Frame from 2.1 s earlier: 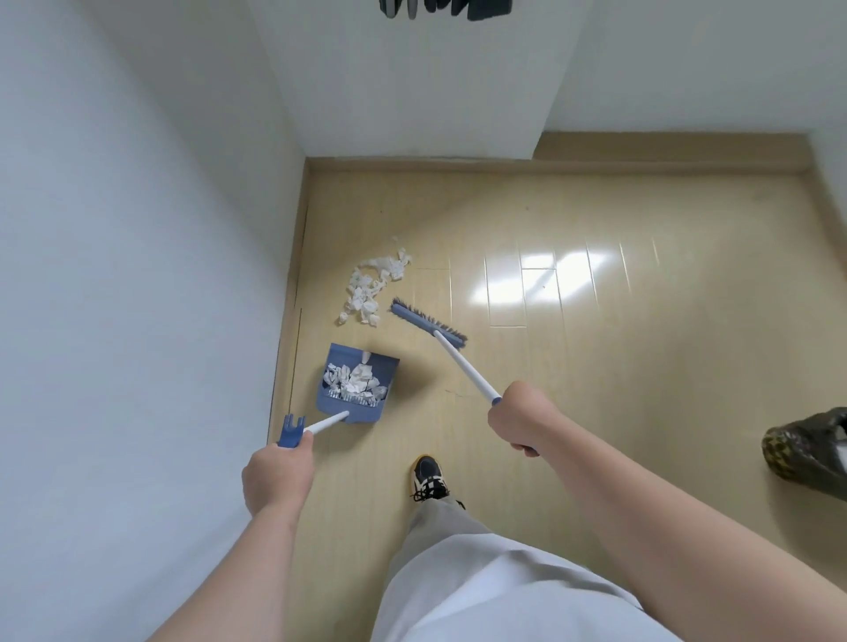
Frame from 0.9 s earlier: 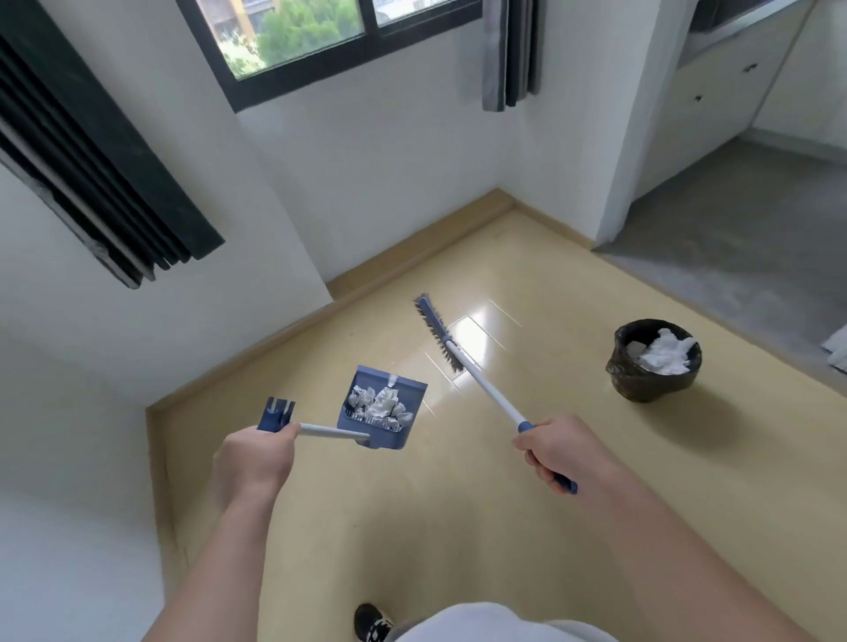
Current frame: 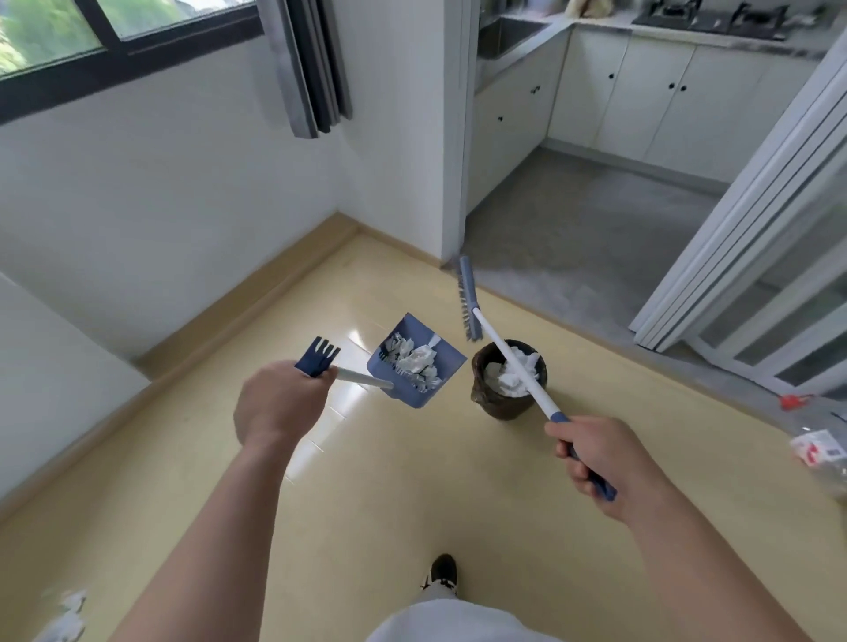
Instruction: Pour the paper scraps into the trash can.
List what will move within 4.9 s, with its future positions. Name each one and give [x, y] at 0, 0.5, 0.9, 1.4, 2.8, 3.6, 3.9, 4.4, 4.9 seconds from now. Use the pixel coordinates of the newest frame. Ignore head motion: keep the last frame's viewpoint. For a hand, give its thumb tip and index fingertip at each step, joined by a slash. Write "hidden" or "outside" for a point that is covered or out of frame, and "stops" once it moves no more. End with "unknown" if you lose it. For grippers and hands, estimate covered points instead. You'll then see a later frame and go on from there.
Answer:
blue long-handled dustpan: [409, 369] [515, 336] [553, 332] [541, 326] [557, 317] [553, 315] [553, 310] [556, 302] [551, 308]
blue and white broom: [500, 344] [602, 309] [633, 315] [626, 317] [640, 325] stops
pile of white paper scraps: [414, 360] [519, 330] [559, 332] [545, 329] [558, 335] [552, 330] [553, 324] [563, 321] [563, 336]
left hand: [330, 365]/[318, 395] [443, 327]/[432, 354] [513, 312]/[498, 328] [522, 305]/[502, 315] [535, 306]/[518, 312] [538, 300]/[520, 304] [540, 294]/[520, 297] stops
right hand: [547, 431]/[552, 439] [632, 385]/[635, 389] [665, 384]/[666, 386] [653, 382]/[658, 385] [665, 388]/[667, 392] stops

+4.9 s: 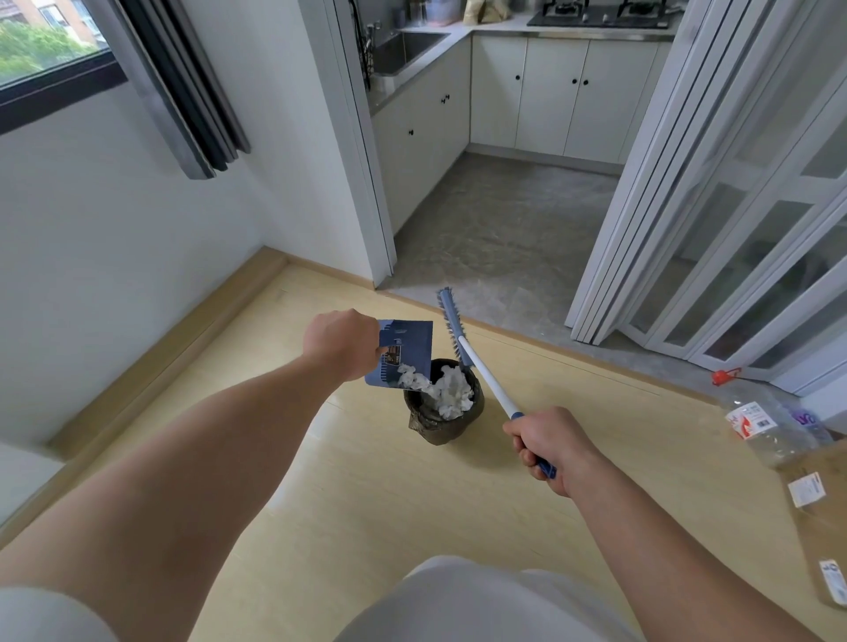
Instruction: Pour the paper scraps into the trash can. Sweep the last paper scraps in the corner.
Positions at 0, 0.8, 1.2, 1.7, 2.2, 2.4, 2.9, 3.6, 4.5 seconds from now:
blue long-handled dustpan: [401, 353] [404, 360] [410, 348] [427, 347] [431, 346] [425, 346] [343, 388] [124, 574] outside
blue and white broom: [479, 365] [480, 368] [484, 370] [492, 369] [498, 368] [493, 368] [426, 370] [160, 475] outside
pile of white paper scraps: [417, 381] [445, 395] [445, 395] [445, 395] [445, 395] [445, 395] [445, 395] [445, 395] hidden
left hand: [380, 338]/[362, 341] [384, 345]/[362, 347] [382, 350]/[367, 350] [402, 349]/[387, 350] [403, 351]/[388, 348] [398, 338]/[380, 343] [276, 353]/[266, 378] [36, 581]/[30, 608] outside
right hand: [511, 436]/[510, 441] [512, 439]/[513, 446] [513, 442]/[514, 447] [521, 441]/[522, 446] [526, 441]/[527, 444] [520, 440]/[520, 443] [462, 438]/[460, 445] [220, 518]/[216, 524] outside

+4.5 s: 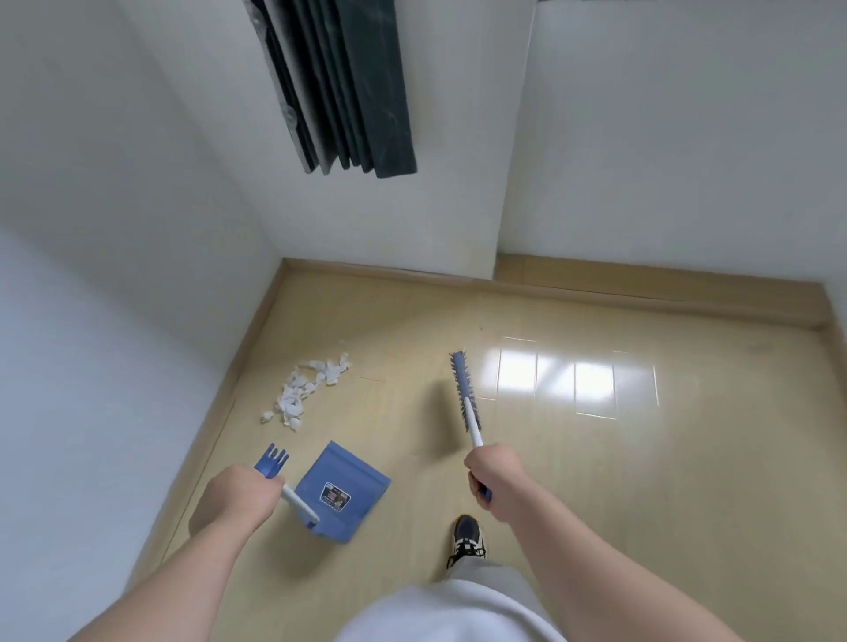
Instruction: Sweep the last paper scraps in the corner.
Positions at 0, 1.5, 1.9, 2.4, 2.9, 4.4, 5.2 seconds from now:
blue long-handled dustpan: [336, 494] [98, 389] [94, 413] [79, 463] [59, 484] [67, 486] [76, 482]
blue and white broom: [471, 417] [217, 303] [187, 339] [158, 410] [137, 455] [100, 445] [115, 463]
pile of white paper scraps: [300, 388] [300, 388] [159, 350] [125, 419] [98, 463] [69, 484] [81, 478]
left hand: [271, 477]/[269, 489] [37, 426]/[15, 449] [40, 445]/[16, 473] [18, 500]/[3, 536] stops
right hand: [481, 472]/[471, 467] [217, 325]/[216, 327] [219, 356]/[223, 360] [191, 436]/[198, 442] [169, 480]/[186, 486] [132, 457]/[144, 465] [147, 488]/[160, 495]

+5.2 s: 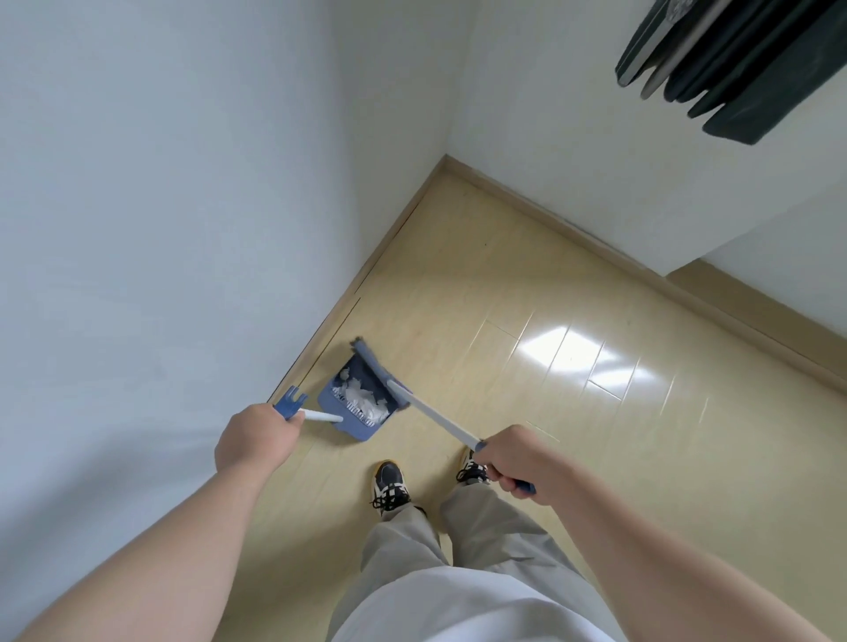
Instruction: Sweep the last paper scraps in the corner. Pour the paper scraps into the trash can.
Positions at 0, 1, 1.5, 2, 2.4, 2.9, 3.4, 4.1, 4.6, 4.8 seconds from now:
blue long-handled dustpan: [355, 402] [537, 420] outside outside outside outside outside outside outside outside
blue and white broom: [422, 406] [751, 488] outside outside outside outside outside outside outside outside
pile of white paper scraps: [360, 400] [525, 405] [763, 624] outside outside outside outside outside outside outside
left hand: [296, 410]/[284, 436] [462, 402]/[439, 431] [736, 576]/[701, 597] outside outside outside outside outside outside outside
right hand: [486, 462]/[482, 468] [730, 592]/[733, 586] outside outside outside outside outside outside outside outside

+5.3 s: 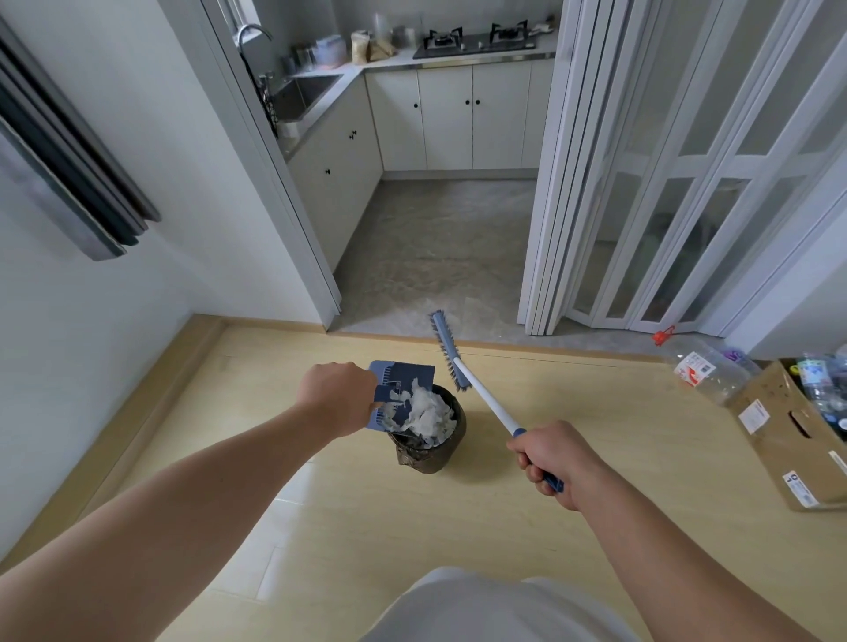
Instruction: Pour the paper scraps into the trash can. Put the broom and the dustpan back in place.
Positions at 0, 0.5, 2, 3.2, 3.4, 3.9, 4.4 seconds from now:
blue long-handled dustpan: [397, 393] [400, 394] [394, 367] [385, 523] [388, 525] [401, 523] [405, 512]
blue and white broom: [476, 385] [476, 384] [476, 378] [454, 450] [431, 443] [418, 448] [415, 454]
left hand: [372, 391]/[356, 394] [369, 394]/[359, 395] [367, 345]/[347, 347] [365, 453]/[352, 430] [385, 474]/[376, 438] [413, 467]/[411, 422] [422, 447]/[422, 404]
right hand: [516, 452]/[516, 458] [514, 451]/[514, 456] [512, 437]/[503, 438] [425, 353]/[438, 377] [409, 337]/[437, 369] [385, 343]/[417, 376] [390, 342]/[420, 369]

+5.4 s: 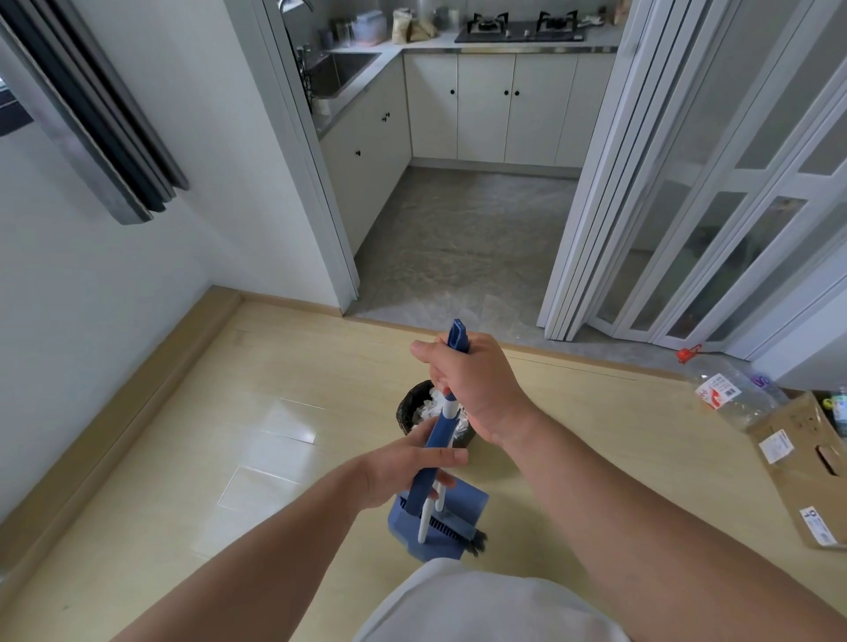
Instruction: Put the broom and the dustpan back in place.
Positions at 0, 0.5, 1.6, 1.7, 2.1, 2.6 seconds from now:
blue long-handled dustpan: [431, 518] [413, 510] [285, 470] [284, 450] [302, 357] [326, 314]
blue and white broom: [446, 443] [419, 417] [285, 395] [286, 380] [307, 313] [324, 302]
left hand: [472, 458]/[461, 421] [436, 468]/[432, 438] [275, 423]/[284, 410] [258, 412]/[269, 400] [240, 348]/[250, 343] [240, 299]/[249, 292]
right hand: [414, 344]/[454, 373] [381, 351]/[419, 379] [234, 341]/[278, 370] [235, 331]/[277, 357] [280, 279]/[302, 297] [307, 272]/[322, 283]

